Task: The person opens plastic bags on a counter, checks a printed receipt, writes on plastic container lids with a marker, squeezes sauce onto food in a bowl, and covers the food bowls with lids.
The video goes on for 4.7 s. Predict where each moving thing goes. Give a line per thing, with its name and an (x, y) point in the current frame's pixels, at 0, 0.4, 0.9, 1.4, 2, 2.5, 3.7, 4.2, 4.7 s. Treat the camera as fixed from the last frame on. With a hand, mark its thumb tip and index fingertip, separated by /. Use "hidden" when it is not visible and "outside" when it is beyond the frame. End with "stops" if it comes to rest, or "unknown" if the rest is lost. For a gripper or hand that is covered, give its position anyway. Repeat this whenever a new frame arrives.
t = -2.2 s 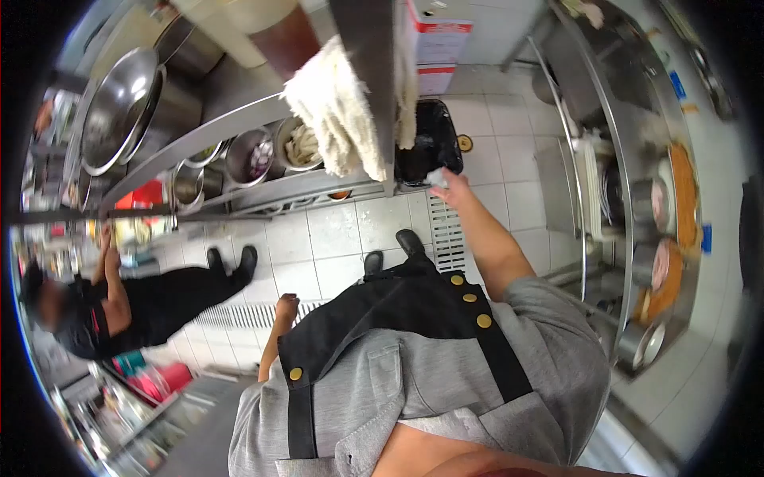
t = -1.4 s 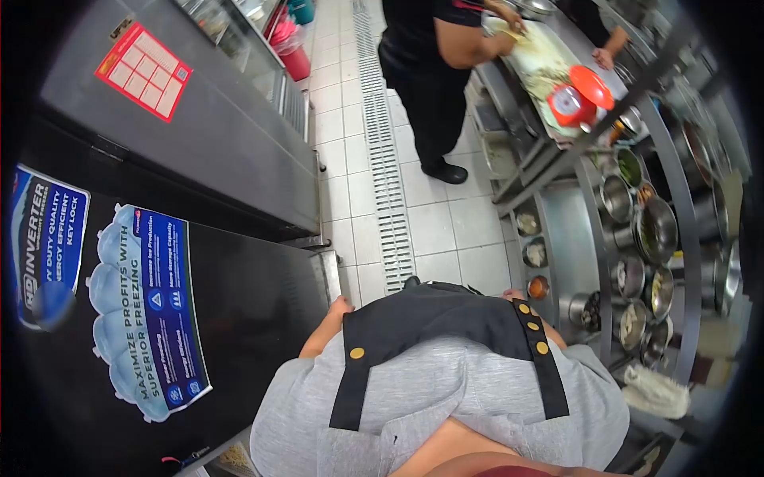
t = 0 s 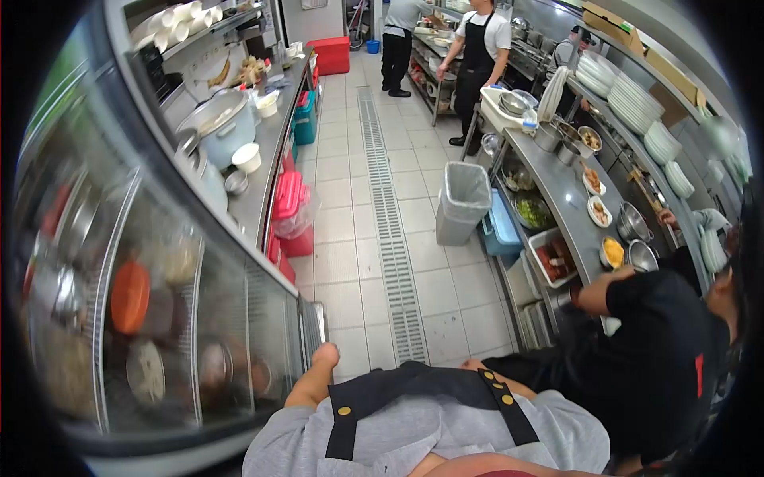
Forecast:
blue cloth: hidden (279, 83) (279, 83) (279, 83) (283, 75) (296, 52) (278, 37) stops
left hand: (335, 349)/(333, 351) (324, 288)/(319, 291) (314, 218)/(313, 224) (318, 120)/(316, 123) (292, 77)/(285, 71) (298, 58)/(294, 56) (267, 85)/(267, 88) (269, 50)/(269, 52) (272, 45)/(268, 47)
right hand: (456, 369)/(461, 369) (460, 308)/(464, 315) (406, 144)/(407, 145) (407, 146)/(410, 149) (362, 77)/(363, 78) (298, 55)/(296, 61) (287, 54)/(285, 59) (276, 45)/(266, 46) (270, 47)/(268, 48)

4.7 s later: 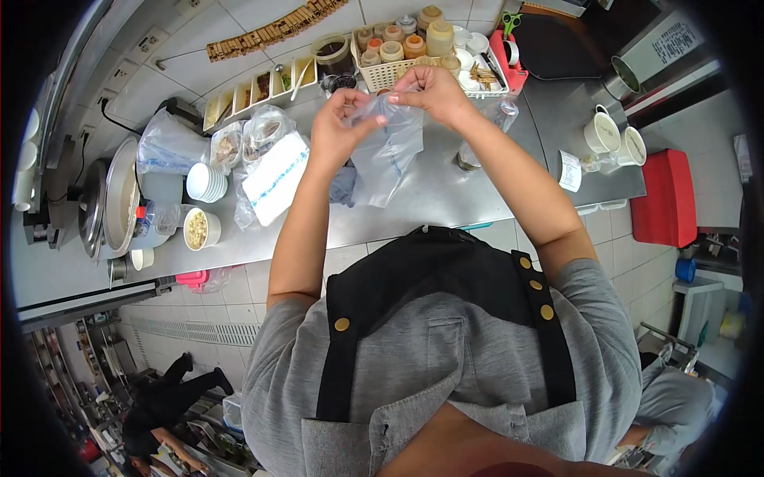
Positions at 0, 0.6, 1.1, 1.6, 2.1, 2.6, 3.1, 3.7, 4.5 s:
clear plastic bag: (384, 149) (335, 106) (520, 169) (514, 144) (521, 109) (521, 109) hidden hidden hidden
clear plastic bag: hidden hidden hidden hidden (468, 109) (522, 130) (534, 140) (494, 124) (498, 117)
clear plastic bag: hidden (413, 132) (416, 172) (416, 172) (416, 172) (416, 172) (416, 172) (416, 172) (403, 168)
left hand: (372, 109)/(366, 95) (321, 82)/(319, 68) (448, 120)/(445, 119) (488, 98)/(487, 104) (439, 104)/(442, 90) (444, 113)/(444, 103) (499, 97)/(491, 101) (456, 127)/(452, 127) (389, 160)/(380, 143)
right hand: (393, 98)/(393, 91) (434, 108)/(445, 103) (479, 142)/(478, 151) (524, 122)/(512, 121) (530, 144)/(548, 138) (484, 134)/(489, 133) (532, 127)/(531, 139) (501, 154)/(496, 159) (431, 174)/(434, 172)

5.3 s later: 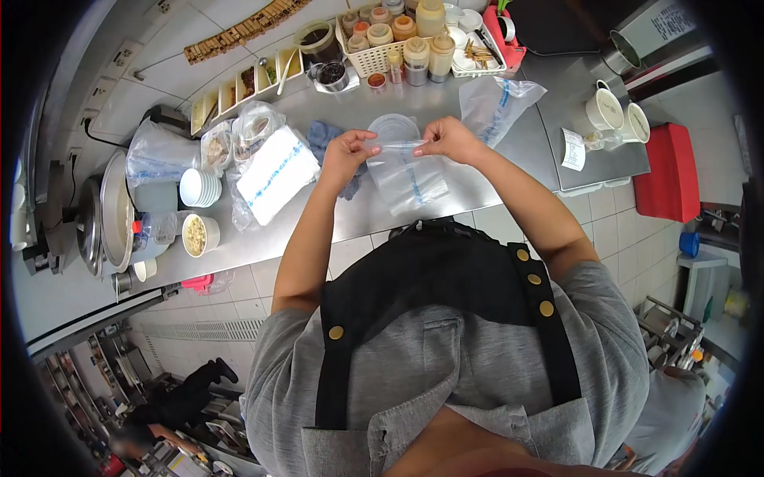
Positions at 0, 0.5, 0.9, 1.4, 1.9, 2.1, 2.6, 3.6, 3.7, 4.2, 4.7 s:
clear plastic bag: (406, 175) (435, 149) (483, 178) (515, 202) (529, 193) (536, 136) (493, 114) (517, 102) (517, 102) (517, 102) hidden
clear plastic bag: hidden (354, 155) (380, 165) (418, 181) (458, 200) (468, 156) (453, 175) (482, 162) (498, 164) (536, 175) (516, 129)
left hand: (377, 150)/(375, 141) (355, 118)/(350, 110) (478, 154)/(500, 143) (495, 180)/(493, 170) (502, 189)/(489, 180) (489, 92)/(500, 113) (455, 121)/(460, 127) (471, 144)/(467, 146) (484, 137)/(485, 140) (519, 151)/(509, 153) (462, 61)/(479, 56)
right hand: (419, 152)/(430, 151) (477, 161)/(500, 157) (480, 183)/(519, 161) (526, 188)/(534, 160) (564, 152)/(544, 172) (599, 107)/(579, 130) (504, 127)/(502, 125) (500, 149)/(503, 145) (513, 151)/(509, 151) (596, 142)/(572, 161) (545, 113)/(536, 82)

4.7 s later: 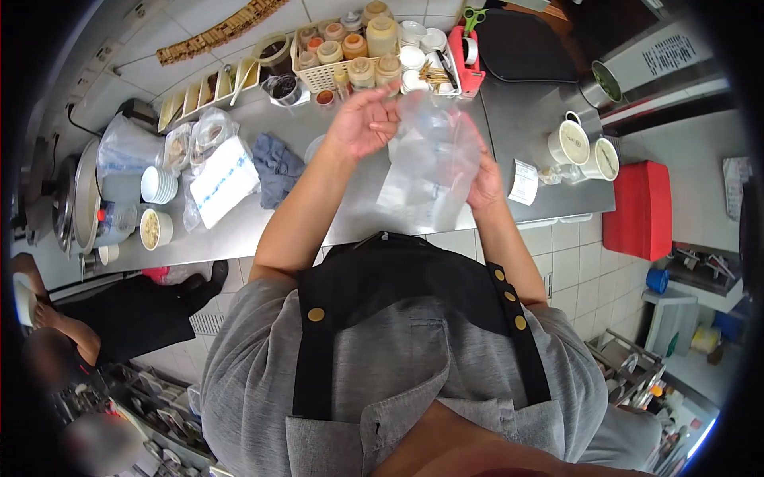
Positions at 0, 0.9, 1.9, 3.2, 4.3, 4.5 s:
clear plastic bag: (430, 163) (426, 133) (426, 133) (426, 133) hidden hidden
clear plastic bag: hidden hidden (226, 164) (345, 205) (420, 140) (420, 140)
left hand: (379, 89)/(401, 83) (206, 189)/(205, 186) (218, 164)/(224, 127) (345, 197)/(344, 186) (367, 164)/(392, 128) (364, 187)/(389, 136)
right hand: (466, 147)/(462, 113) (265, 183)/(268, 174) (236, 154)/(255, 144) (377, 185)/(398, 193) (381, 194)/(400, 176) (377, 190)/(387, 182)

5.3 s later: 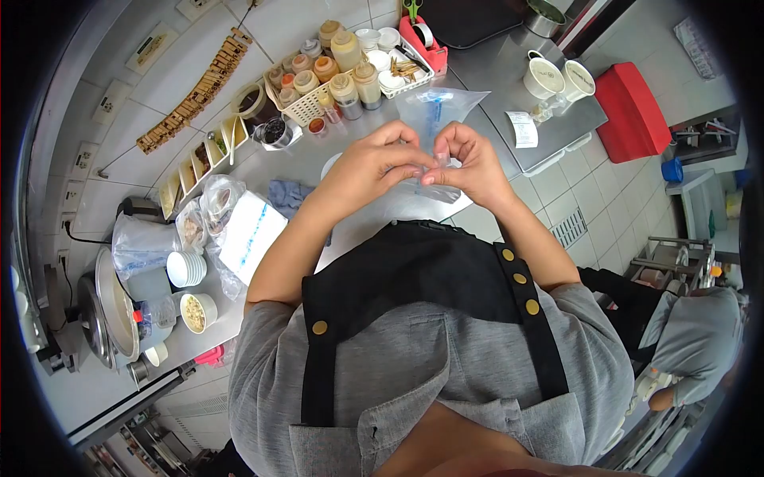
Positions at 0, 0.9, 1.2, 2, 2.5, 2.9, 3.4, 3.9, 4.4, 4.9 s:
clear plastic bag: (434, 182) (454, 135) (432, 117) (400, 121) stops
clear plastic bag: hidden hidden hidden hidden (246, 200) (268, 211) (422, 165) (438, 188) (440, 177) (452, 163)
left hand: (415, 176)/(425, 162) (381, 85)/(393, 77) (403, 131)/(405, 125) (260, 277)/(261, 273) (240, 253)/(235, 248) (272, 208)/(270, 172) (273, 134)/(278, 127) (423, 163)/(428, 121) (426, 144)/(422, 140) (385, 149)/(390, 161)
right hand: (423, 177)/(431, 162) (494, 91)/(465, 80) (445, 139)/(442, 128) (310, 222)/(309, 216) (275, 189)/(277, 181) (293, 199)/(290, 188) (414, 119)/(418, 119) (439, 150)/(452, 141) (473, 133)/(473, 147) (506, 129)/(487, 130)

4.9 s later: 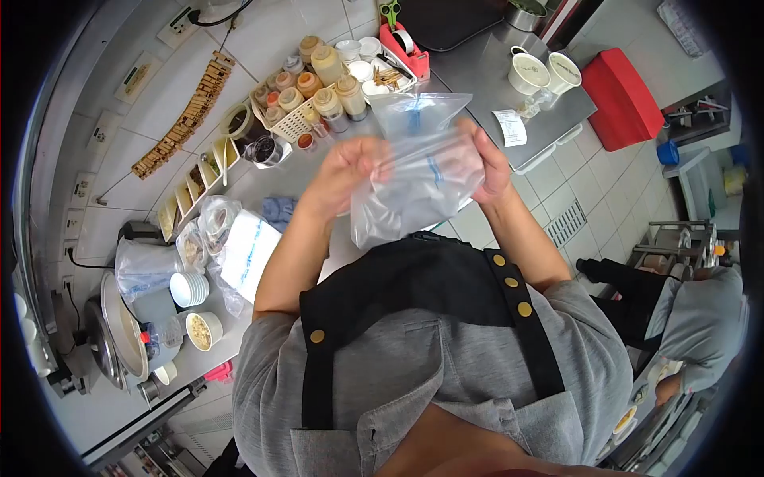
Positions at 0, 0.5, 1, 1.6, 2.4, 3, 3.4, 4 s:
clear plastic bag: (424, 176) (415, 127) (413, 121) (413, 121) (413, 121) (413, 121) hidden hidden
clear plastic bag: hidden (407, 202) (395, 187) (400, 198) (397, 216) (422, 203) (413, 157) (408, 133)
left hand: (360, 167)/(368, 177) (389, 146)/(394, 145) (378, 172)/(380, 136) (390, 188)/(395, 155) (409, 198)/(405, 180) (406, 223)/(402, 209) (347, 119)/(373, 109) (386, 144)/(386, 140)
right hand: (483, 133)/(463, 136) (439, 144)/(430, 131) (402, 176)/(409, 155) (416, 177)/(423, 171) (422, 170)/(425, 176) (425, 185)/(429, 195) (485, 110)/(466, 120) (424, 153)/(415, 143)

